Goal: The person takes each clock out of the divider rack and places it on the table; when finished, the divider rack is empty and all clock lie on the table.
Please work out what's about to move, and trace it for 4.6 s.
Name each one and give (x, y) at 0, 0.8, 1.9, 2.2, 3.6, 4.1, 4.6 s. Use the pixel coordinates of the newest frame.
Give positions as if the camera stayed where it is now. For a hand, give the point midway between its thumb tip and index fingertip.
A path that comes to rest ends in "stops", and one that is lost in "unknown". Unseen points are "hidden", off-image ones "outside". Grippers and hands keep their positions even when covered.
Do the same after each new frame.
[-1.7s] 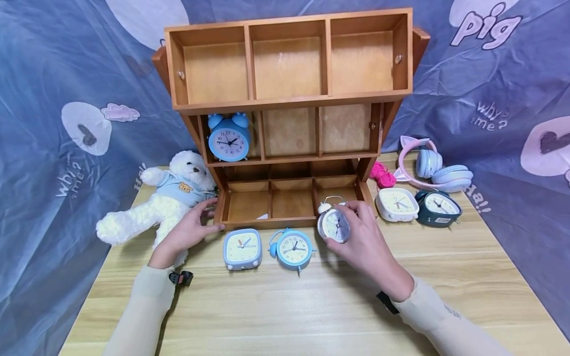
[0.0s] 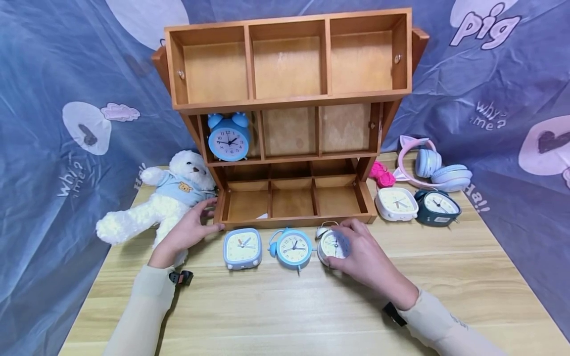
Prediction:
right hand: (336, 245) (337, 239) (316, 205) (306, 195) (248, 154) (239, 148) (237, 145)

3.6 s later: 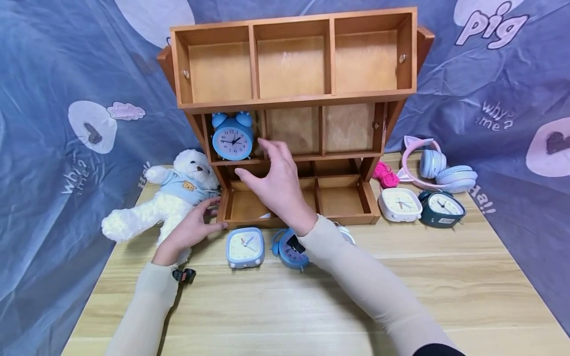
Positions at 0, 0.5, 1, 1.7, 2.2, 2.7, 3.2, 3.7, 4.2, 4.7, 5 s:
blue twin-bell alarm clock: (232, 139) (232, 139) (232, 139) (231, 140) (231, 140) (230, 140) (229, 140) (231, 141) (231, 143) (240, 153) (247, 156)
right hand: (252, 154) (243, 147) (241, 144) (230, 139) (229, 137) (230, 136) (230, 135) (231, 136) (231, 139) (239, 150) (247, 154)

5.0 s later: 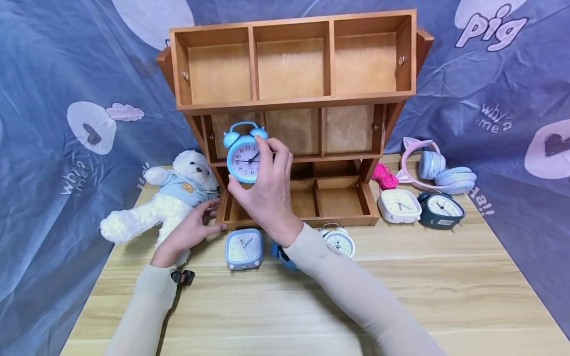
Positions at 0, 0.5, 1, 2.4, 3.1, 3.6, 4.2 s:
blue twin-bell alarm clock: (247, 157) (263, 165) (284, 176) (353, 204) (377, 228) (379, 242) (375, 247)
right hand: (246, 155) (264, 163) (285, 175) (360, 206) (386, 228) (389, 241) (385, 247)

